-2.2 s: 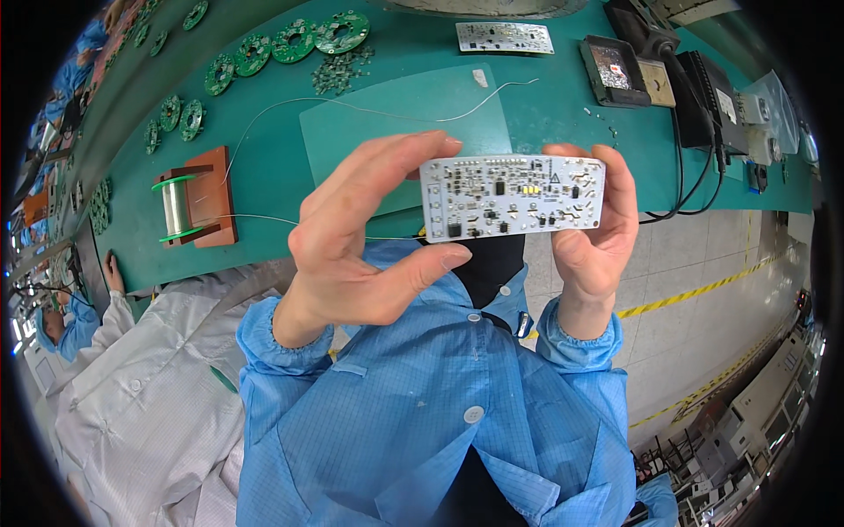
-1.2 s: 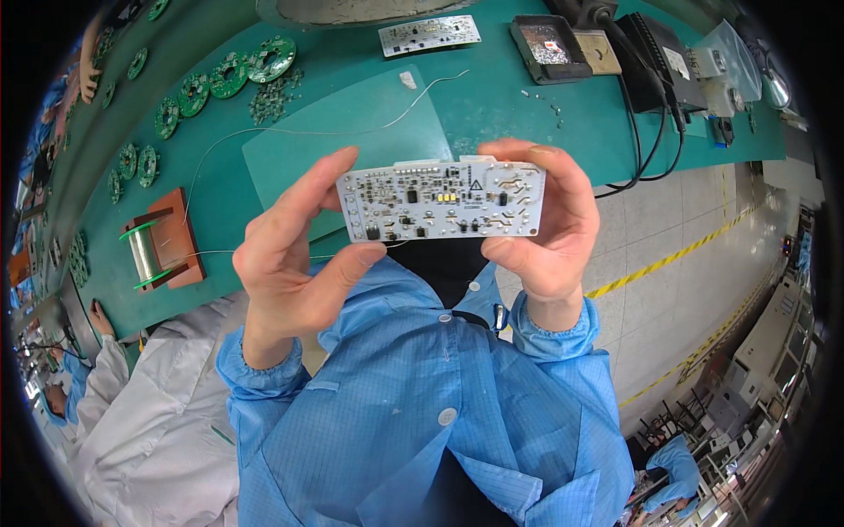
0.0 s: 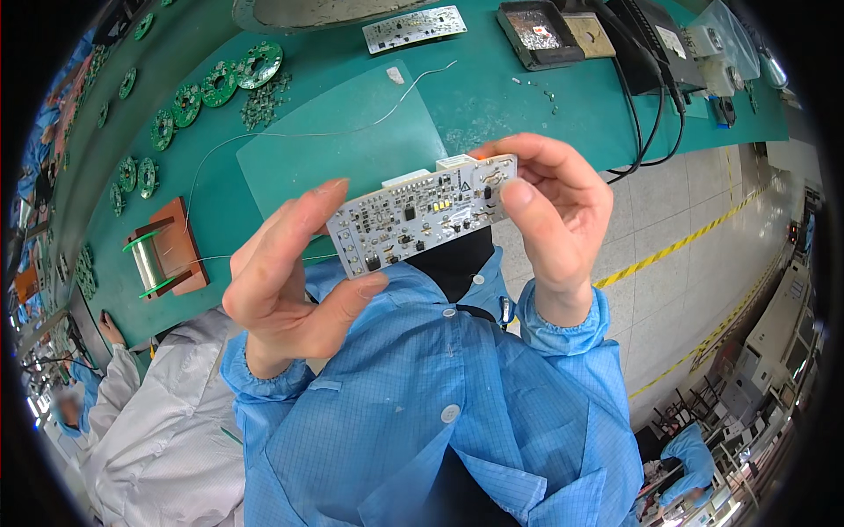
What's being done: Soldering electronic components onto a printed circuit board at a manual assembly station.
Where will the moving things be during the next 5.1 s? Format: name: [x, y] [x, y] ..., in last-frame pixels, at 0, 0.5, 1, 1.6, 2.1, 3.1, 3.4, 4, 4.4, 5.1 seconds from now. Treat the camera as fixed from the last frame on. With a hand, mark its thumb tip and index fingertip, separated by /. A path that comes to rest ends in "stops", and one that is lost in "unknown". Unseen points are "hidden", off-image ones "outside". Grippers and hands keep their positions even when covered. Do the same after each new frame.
white rectangular circuit board: [422, 215] [429, 213] [423, 217] [413, 222] [413, 225] [433, 218] [438, 220] [428, 207] [442, 207] [484, 204]
left hand: [374, 278]/[324, 187] [392, 265]/[385, 206] [369, 263]/[332, 172] [359, 266]/[320, 178] [349, 259]/[308, 176] [375, 258]/[331, 204] [379, 257]/[353, 223] [368, 252]/[323, 197] [382, 258]/[324, 172] [421, 256]/[384, 158]
right hand: [505, 193]/[498, 134] [487, 157]/[472, 160] [590, 145]/[485, 177] [513, 203]/[485, 184] [508, 220]/[496, 189] [466, 269]/[493, 263] [451, 290]/[473, 285] [510, 315]/[537, 303] [639, 241]/[627, 236] [565, 256]/[604, 159]

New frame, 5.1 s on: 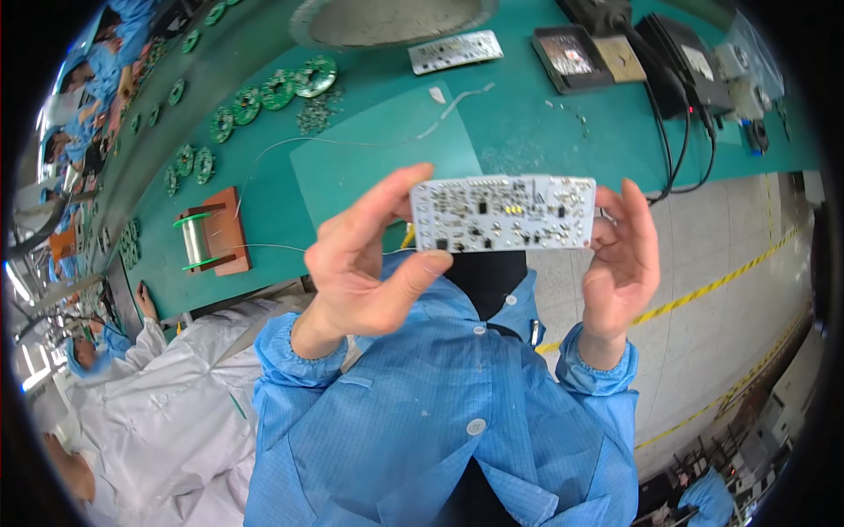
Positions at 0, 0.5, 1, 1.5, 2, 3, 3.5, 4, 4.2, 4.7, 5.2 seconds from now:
white rectangular circuit board: [502, 213] [480, 206] [458, 196] [348, 184] [218, 75] [193, 82] stops
left hand: [445, 257]/[417, 167] [424, 262]/[385, 153] [385, 233]/[366, 136] [288, 177]/[302, 164] [196, 88]/[205, 90] [517, 256]/[531, 210] [494, 254]/[508, 221] [480, 253]/[495, 220] [482, 254]/[497, 222] [485, 254]/[500, 222] [478, 251]/[505, 234]
right hand: [582, 272]/[626, 180] [531, 254]/[571, 142] [499, 253]/[546, 142] [465, 246]/[493, 129] [512, 180]/[515, 145] [476, 256]/[469, 248] [460, 261]/[456, 255] [450, 261]/[436, 255] [455, 262]/[444, 257] [455, 262]/[449, 257] [454, 263]/[442, 259]

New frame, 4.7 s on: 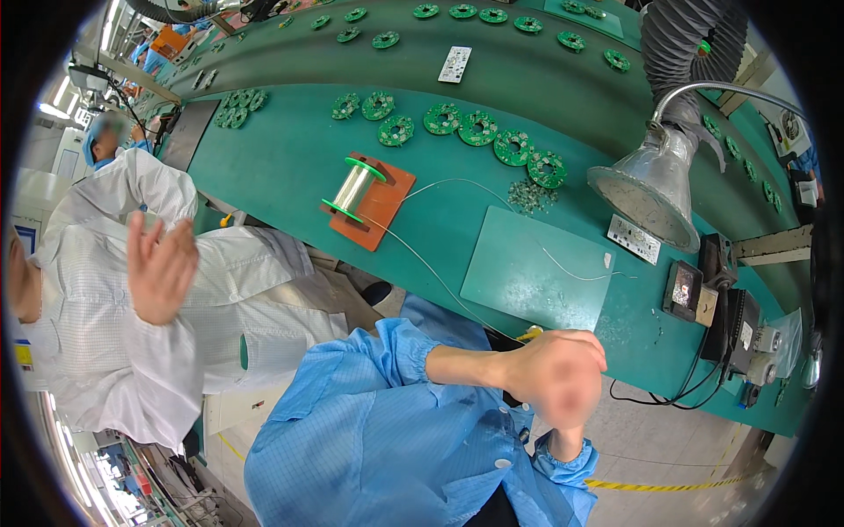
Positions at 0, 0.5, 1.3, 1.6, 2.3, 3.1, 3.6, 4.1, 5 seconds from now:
white rectangular circuit board: [634, 238] [634, 238] [634, 238] [634, 238] [634, 238] [634, 238] [633, 266] [611, 301] [619, 305]
left hand: [584, 382]/[599, 368] [582, 378]/[597, 376] [568, 405]/[596, 399] [579, 401]/[594, 399] [561, 399]/[589, 395] [552, 342]/[570, 334] [532, 309]/[520, 337] [589, 326]/[600, 312] [587, 323]/[596, 317]
right hand: [554, 372]/[553, 367] [552, 372]/[549, 366] [544, 396]/[537, 393] [535, 396]/[531, 385] [523, 399]/[528, 391] [632, 302]/[636, 296] [636, 298]/[657, 269] [590, 344]/[614, 295] [574, 335]/[617, 305]

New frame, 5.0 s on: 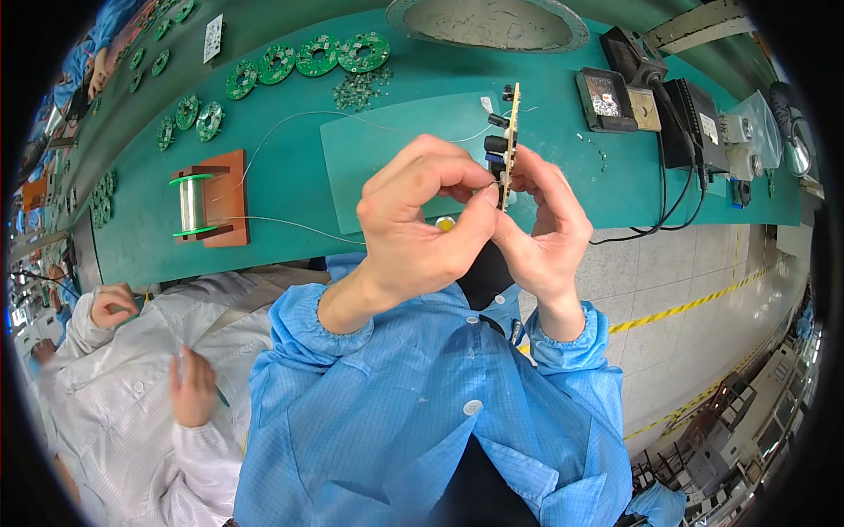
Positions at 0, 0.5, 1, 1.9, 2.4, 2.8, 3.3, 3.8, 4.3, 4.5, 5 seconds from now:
white rectangular circuit board: [508, 148] [482, 142] [455, 161] [452, 169] [455, 169] [456, 171] [456, 172] [461, 168] [461, 168] [465, 163] [486, 169]
black-handled soldering iron: [673, 112] [673, 112] [673, 112] [670, 117] [525, 236] [521, 238] [518, 239] [518, 242] [516, 244] [533, 219] [527, 181]
left hand: [481, 192]/[484, 178] [464, 175]/[467, 168] [438, 180]/[440, 178] [434, 182]/[437, 182] [437, 182]/[441, 180] [439, 183]/[441, 183] [440, 182]/[441, 184] [443, 179]/[447, 185] [443, 179]/[447, 177] [439, 177]/[451, 167] [452, 176]/[447, 158]
right hand: [479, 212]/[515, 150] [472, 200]/[505, 146] [464, 200]/[483, 163] [694, 147]/[685, 135] [520, 244]/[525, 231] [514, 244]/[520, 231] [515, 244]/[521, 233] [518, 250]/[523, 239] [515, 251]/[521, 240] [523, 248]/[537, 218] [482, 199]/[518, 163]

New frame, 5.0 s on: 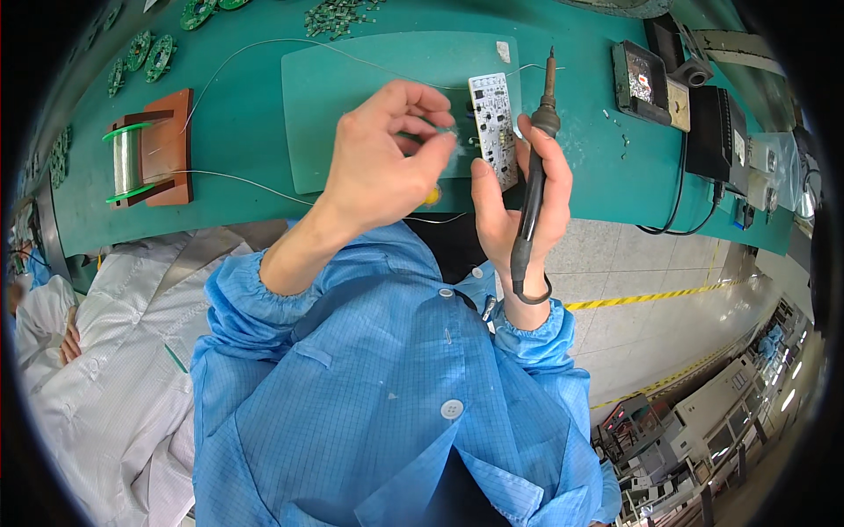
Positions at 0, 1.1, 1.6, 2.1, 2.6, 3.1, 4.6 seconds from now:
white rectangular circuit board: [493, 132] [479, 131] [478, 132] [478, 132] [479, 132] [483, 133] [507, 178]
black-handled soldering iron: [539, 155] [541, 215] [533, 225] [538, 239] [540, 233] [537, 234] [576, 211]
left hand: [445, 133]/[442, 109] [448, 133]/[445, 83] [445, 132]/[447, 86] [443, 134]/[447, 86] [443, 132]/[449, 81] [446, 130]/[455, 82] [577, 94]/[581, 80]
right hand: [478, 166]/[534, 131] [507, 223]/[537, 202] [497, 229]/[516, 217] [512, 243]/[523, 237] [518, 241]/[528, 232] [517, 242]/[527, 234] [492, 192]/[545, 165]

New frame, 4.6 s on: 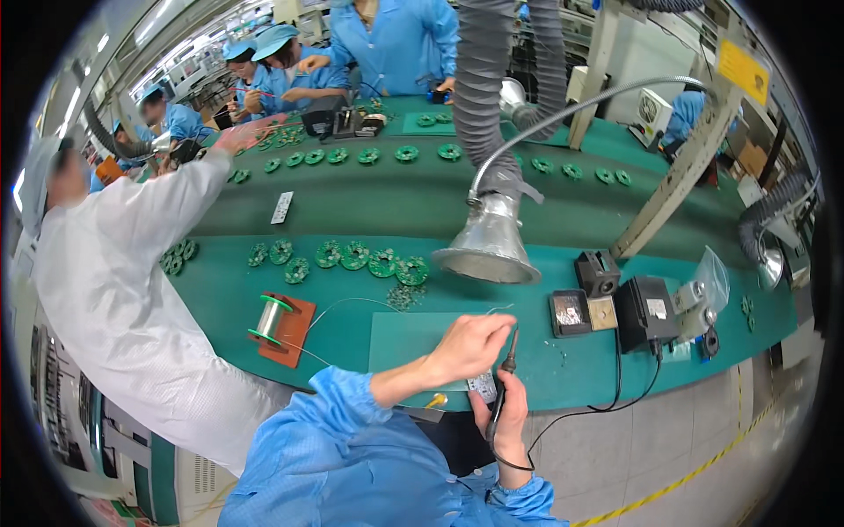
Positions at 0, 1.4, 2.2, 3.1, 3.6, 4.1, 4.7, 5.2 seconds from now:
white rectangular circuit board: [483, 385] [484, 348] [499, 344] [394, 167] [467, 368] [465, 360] stops
black-handled soldering iron: [505, 382] [517, 366] [527, 364] [562, 380] [492, 377] [488, 373] [510, 399] [501, 406]
left hand: [506, 330]/[511, 322] [476, 362]/[475, 362] [491, 351]/[489, 350] [382, 175]/[376, 175] [450, 376]/[450, 372] [449, 366]/[449, 365] [459, 361]/[459, 357] [460, 363]/[459, 360]
right hand: [475, 395]/[502, 373] [466, 386]/[517, 354] [480, 372]/[532, 347] [521, 388]/[567, 365] [449, 397]/[491, 363] [459, 389]/[493, 361] [508, 406]/[511, 390] [496, 412]/[501, 399]

